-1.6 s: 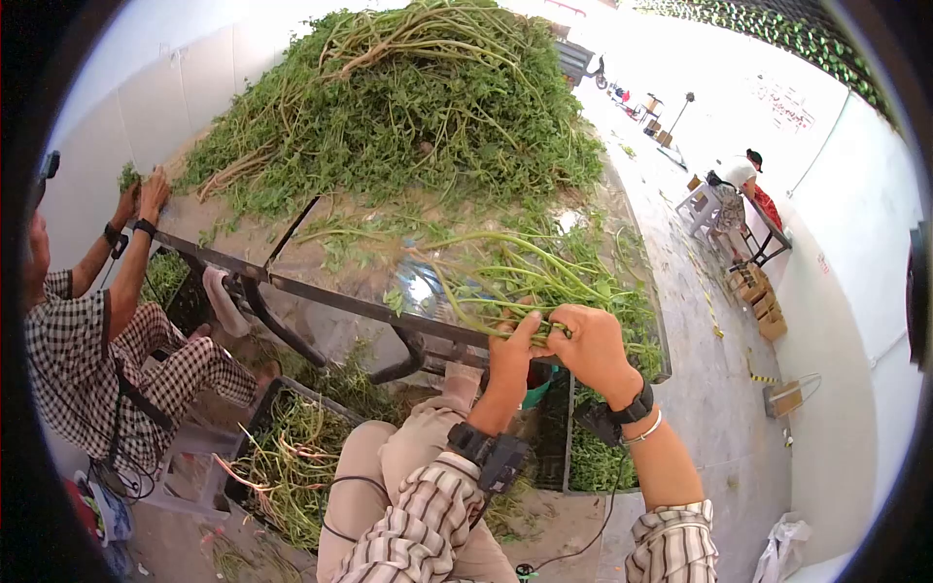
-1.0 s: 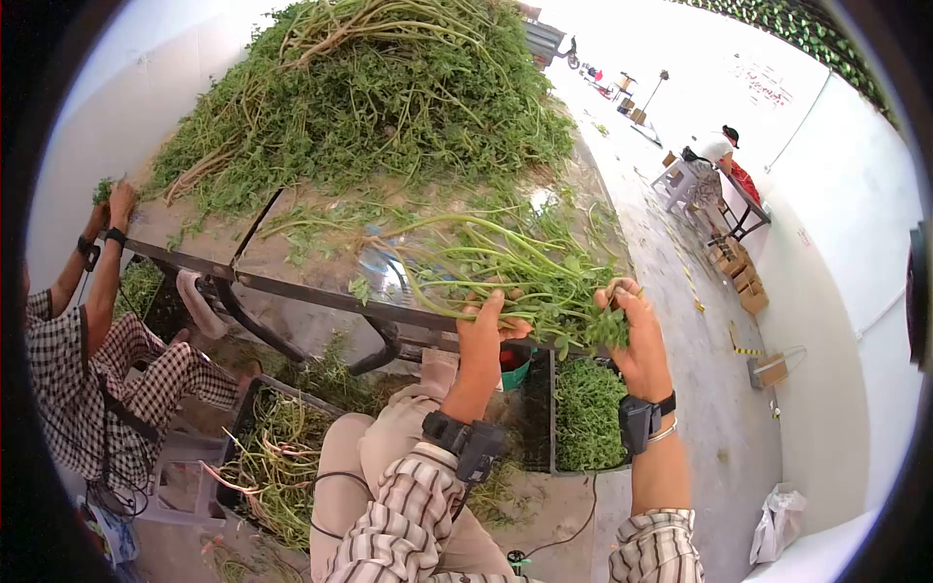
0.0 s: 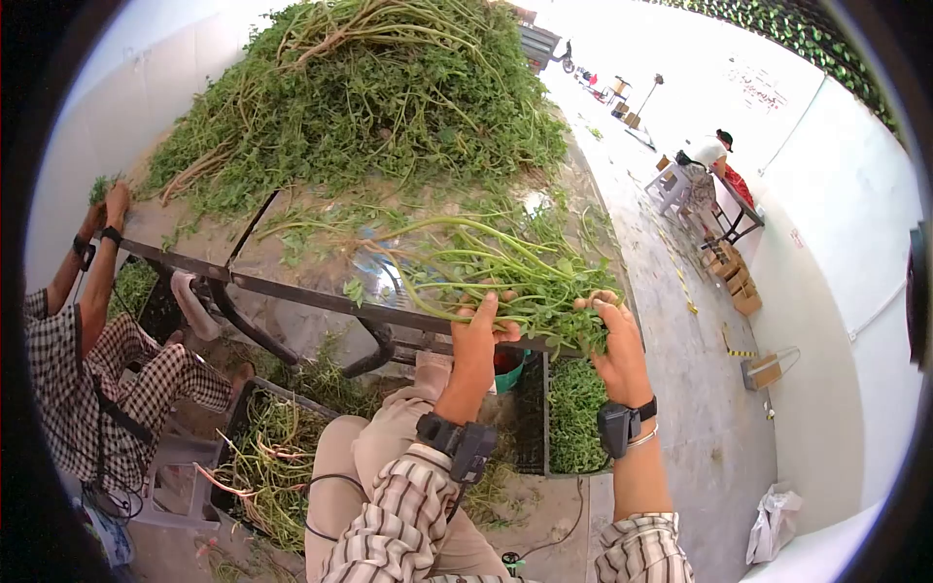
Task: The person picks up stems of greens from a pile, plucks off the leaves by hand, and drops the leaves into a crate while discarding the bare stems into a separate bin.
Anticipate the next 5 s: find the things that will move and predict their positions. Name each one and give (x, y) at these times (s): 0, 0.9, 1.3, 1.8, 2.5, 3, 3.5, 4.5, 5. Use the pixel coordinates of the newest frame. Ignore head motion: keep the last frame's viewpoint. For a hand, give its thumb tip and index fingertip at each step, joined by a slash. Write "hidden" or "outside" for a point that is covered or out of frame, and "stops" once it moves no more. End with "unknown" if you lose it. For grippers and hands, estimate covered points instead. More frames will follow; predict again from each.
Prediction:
left hand: (490, 295)/(495, 288) (489, 295)/(495, 290) (489, 295)/(498, 290) (514, 300)/(502, 292) (508, 299)/(501, 296) (505, 300)/(501, 294) (501, 298)/(496, 295) (505, 297)/(497, 286) (487, 294)/(497, 292)
right hand: (598, 302)/(594, 298) (596, 304)/(586, 308) (587, 336)/(577, 343) (545, 381)/(545, 370) (546, 348)/(547, 342) (543, 345)/(543, 343) (648, 388)/(645, 387) (591, 359)/(585, 344) (573, 347)/(569, 329)

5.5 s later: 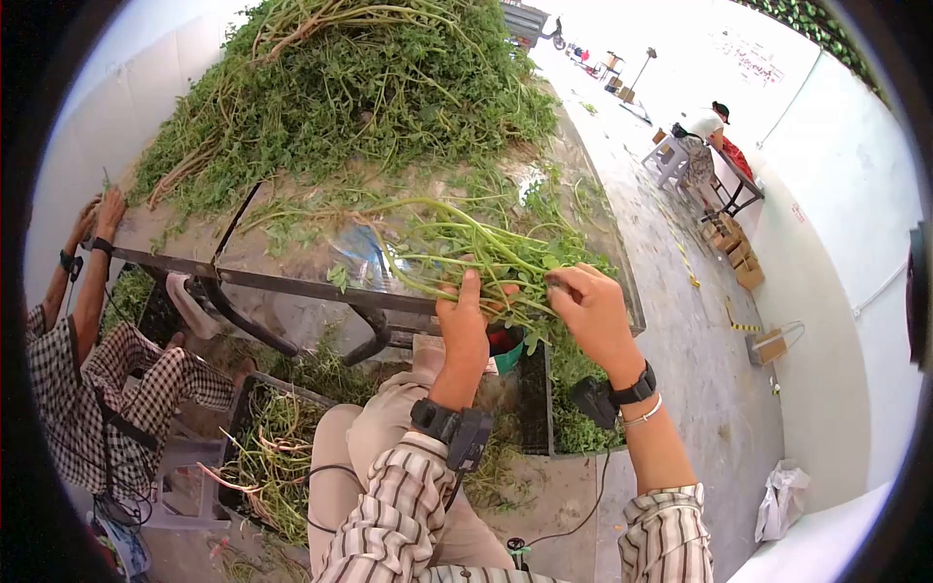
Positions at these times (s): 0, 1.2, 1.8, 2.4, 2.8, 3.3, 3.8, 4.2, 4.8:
handful of plucked leaves: hidden hidden hidden hidden hidden hidden (625, 288) (594, 289) (631, 287)
right hand: (560, 288)/(558, 281) (584, 277)/(585, 276) (603, 281)/(596, 280) (571, 291)/(574, 286) (584, 280)/(585, 267) (580, 292)/(583, 282) (623, 265)/(619, 261) (582, 292)/(581, 285) (627, 264)/(622, 261)

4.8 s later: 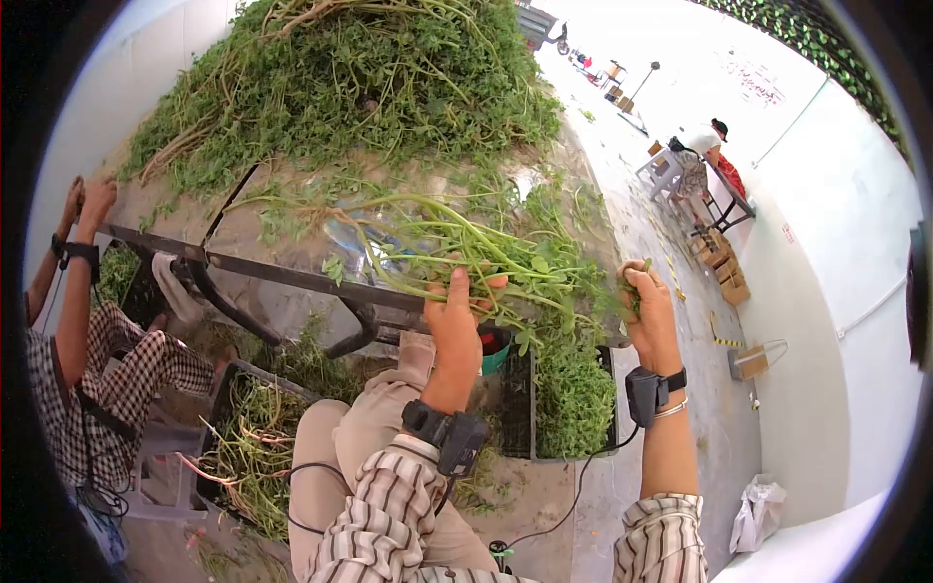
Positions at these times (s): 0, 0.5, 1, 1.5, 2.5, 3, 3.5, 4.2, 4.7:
handful of plucked leaves: (630, 297) (590, 298) (588, 300) (661, 315) (615, 345) (601, 339) (629, 346) hidden hidden
right hand: (627, 275)/(623, 272) (570, 302)/(571, 297) (572, 306)/(574, 300) (666, 293)/(661, 287) (596, 339)/(597, 332) (589, 333)/(592, 322) (637, 329)/(632, 327) (593, 346)/(598, 330) (593, 311)/(584, 313)

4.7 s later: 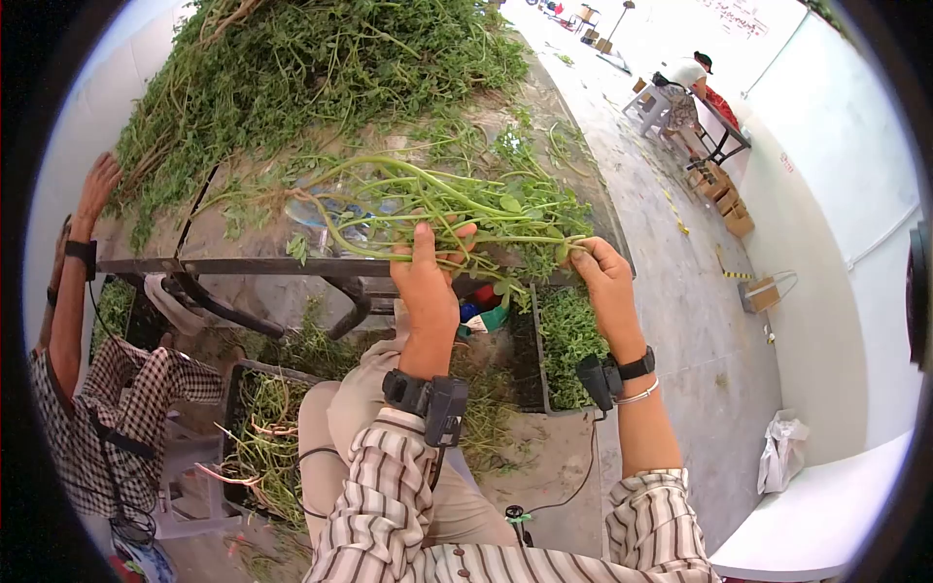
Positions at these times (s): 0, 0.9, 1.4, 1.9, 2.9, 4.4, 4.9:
right hand: (577, 250)/(568, 254) (595, 281)/(587, 275) (537, 288)/(530, 289) (532, 309)/(527, 309) (541, 316)/(534, 301) (535, 314)/(529, 305) (563, 332)/(552, 324)

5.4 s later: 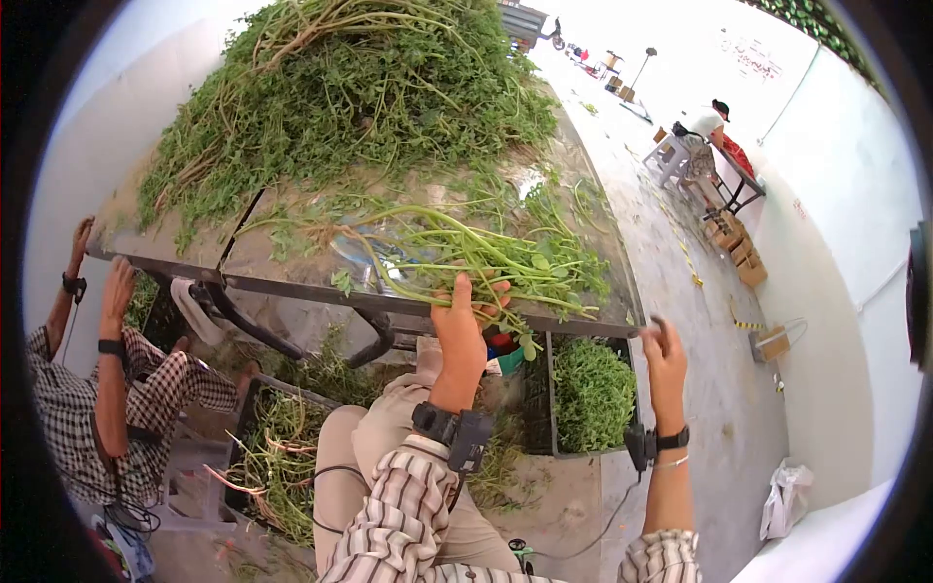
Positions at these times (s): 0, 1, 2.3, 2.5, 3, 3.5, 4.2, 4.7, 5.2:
branching bunch of leafy green stems: (477, 259) (472, 219) (446, 233) (450, 232) (460, 235) (459, 231) (454, 233) (469, 240) (465, 249)
short thin green sprig: hidden hidden hidden hidden hidden hidden hidden (592, 179) (651, 291)
left hand: (461, 276)/(477, 271) (494, 236)/(505, 227) (438, 243)/(419, 233) (444, 244)/(432, 229) (458, 244)/(458, 246) (458, 235)/(470, 230) (459, 237)/(469, 229) (451, 236)/(461, 229) (467, 263)/(453, 232)
right hand: (643, 343)/(651, 320) (541, 233)/(538, 214) (586, 240)/(583, 232) (553, 232)/(543, 221) (523, 216)/(514, 205) (527, 199)/(524, 195) (508, 229)/(511, 227) (595, 187)/(585, 188) (664, 282)/(653, 271)

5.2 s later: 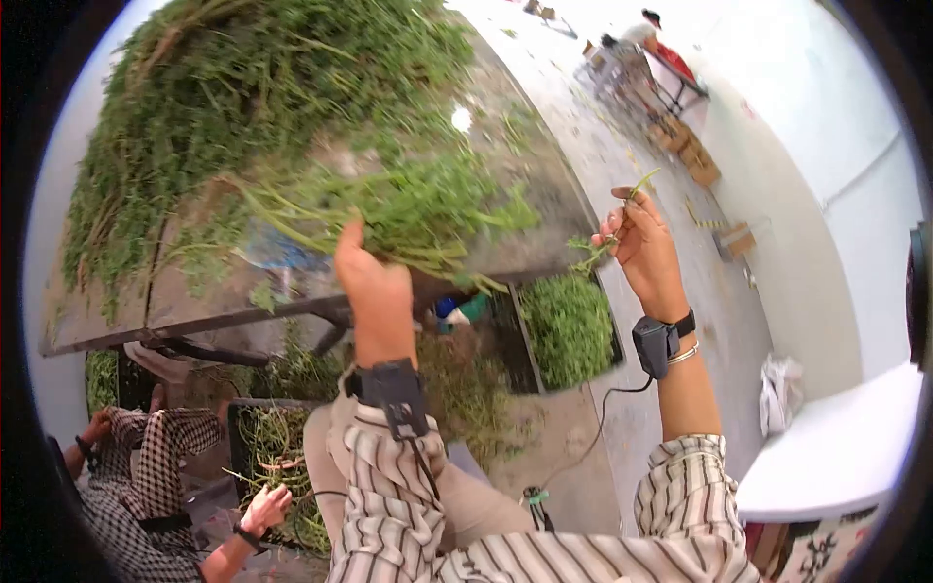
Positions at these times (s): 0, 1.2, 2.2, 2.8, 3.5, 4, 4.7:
branching bunch of leafy green stems: (386, 216) (399, 217) (369, 217) (381, 211) (374, 196) (367, 191) (374, 188)
short thin green sprig: (615, 222) (536, 421) hidden hidden hidden hidden hidden
left hand: (392, 232)/(369, 200) (359, 208)/(375, 195) (358, 216)/(369, 203) (377, 227)/(382, 224) (391, 222)/(394, 218) (384, 220)/(389, 214) (389, 227)/(388, 213)
right hand: (628, 209)/(613, 197) (550, 421)/(545, 420) (550, 411)/(549, 401) (645, 242)/(637, 236) (448, 114)/(441, 110) (420, 137)/(408, 122) (401, 138)/(399, 135)

